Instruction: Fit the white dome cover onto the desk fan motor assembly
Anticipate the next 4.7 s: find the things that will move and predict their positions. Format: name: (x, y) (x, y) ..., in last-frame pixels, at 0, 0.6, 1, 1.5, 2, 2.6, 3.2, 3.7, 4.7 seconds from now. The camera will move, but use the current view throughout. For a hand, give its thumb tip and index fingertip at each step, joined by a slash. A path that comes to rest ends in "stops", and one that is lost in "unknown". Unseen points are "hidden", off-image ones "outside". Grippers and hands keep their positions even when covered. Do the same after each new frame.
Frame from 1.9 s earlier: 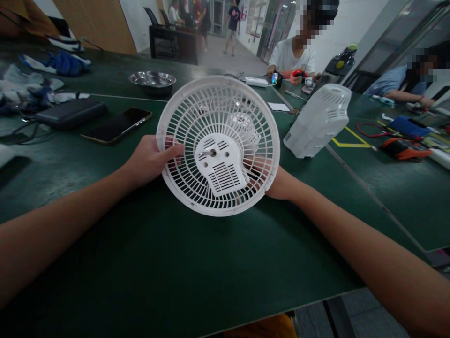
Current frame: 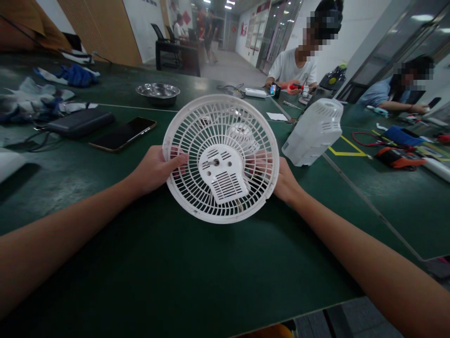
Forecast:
white round fan grille with motor: (221, 161) (217, 155) (212, 155) (200, 177) (195, 191) (197, 194) (198, 196) stops
small white vented dome cover: (242, 140) (242, 140) (242, 140) (242, 140) (242, 140) (244, 143) (237, 136) (218, 163) (219, 171)
left hand: (189, 157)/(187, 163) (179, 151)/(177, 155) (183, 160)/(186, 155) (166, 128)/(182, 148) (179, 148)/(179, 154) (185, 148)/(185, 160) stops
right hand: (256, 159)/(245, 162) (260, 183)/(253, 155) (260, 188)/(255, 155) (236, 223)/(216, 205) (255, 196)/(253, 172) (248, 158)/(258, 134) (253, 160)/(259, 135) (231, 195)/(241, 143) (234, 197)/(239, 148)

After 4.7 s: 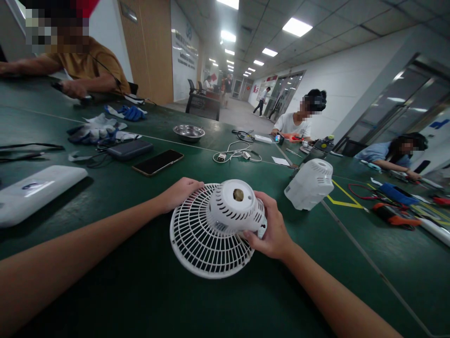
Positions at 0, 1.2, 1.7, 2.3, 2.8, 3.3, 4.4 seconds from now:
white round fan grille with motor: (214, 228) (216, 231) (216, 231) (216, 233) (216, 232) (216, 232) (227, 218)
left hand: (207, 184)/(204, 195) (211, 181)/(215, 180) (225, 221)/(229, 195) (226, 220)/(227, 199) (225, 222)/(226, 199) (224, 224)/(226, 198) (228, 233)/(234, 175)
right hand: (245, 231)/(253, 194) (243, 222)/(257, 191) (243, 223)/(250, 189) (241, 222)/(251, 188) (239, 222)/(248, 186) (238, 223)/(249, 184) (243, 231)/(246, 187)

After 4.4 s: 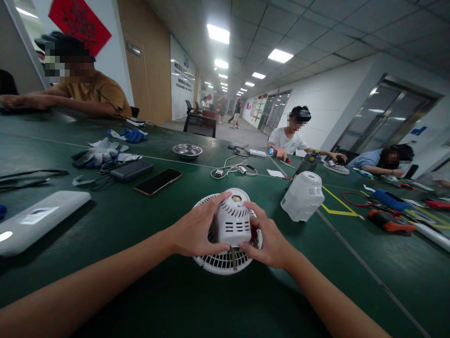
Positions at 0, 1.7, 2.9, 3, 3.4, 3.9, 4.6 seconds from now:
white round fan grille with motor: (225, 234) hidden (223, 207) stops
small white vented dome cover: (233, 219) (259, 198) (277, 204) (277, 204) (277, 204) hidden hidden
large white plastic fan housing: (303, 196) (303, 196) (306, 194) (305, 194) (321, 181) (298, 190) (314, 193)
right hand: (240, 246)/(241, 203) (267, 217)/(264, 202) (299, 201)/(320, 192) (295, 202)/(313, 197) (306, 191)/(323, 192) (294, 196)/(308, 192) (317, 194)/(335, 190)

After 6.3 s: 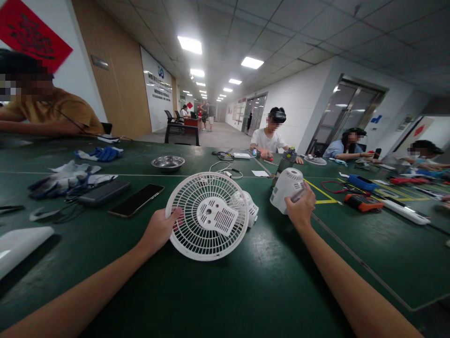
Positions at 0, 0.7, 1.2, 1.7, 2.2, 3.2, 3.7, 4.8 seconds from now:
white round fan grille with motor: (207, 215) (208, 215) (213, 215) (210, 210) (210, 228) (198, 253) stops
left hand: (184, 209)/(185, 215) (188, 212)/(188, 217) (196, 225)/(195, 225) (192, 216)/(188, 215) (185, 230)/(188, 230) (183, 211)/(185, 215) stops
right hand: (288, 196)/(304, 182) (239, 219)/(234, 210) (239, 226)/(233, 212) (245, 223)/(239, 207) (243, 227)/(237, 213) (250, 213)/(252, 201) (244, 220)/(250, 197) (244, 221)/(250, 198)

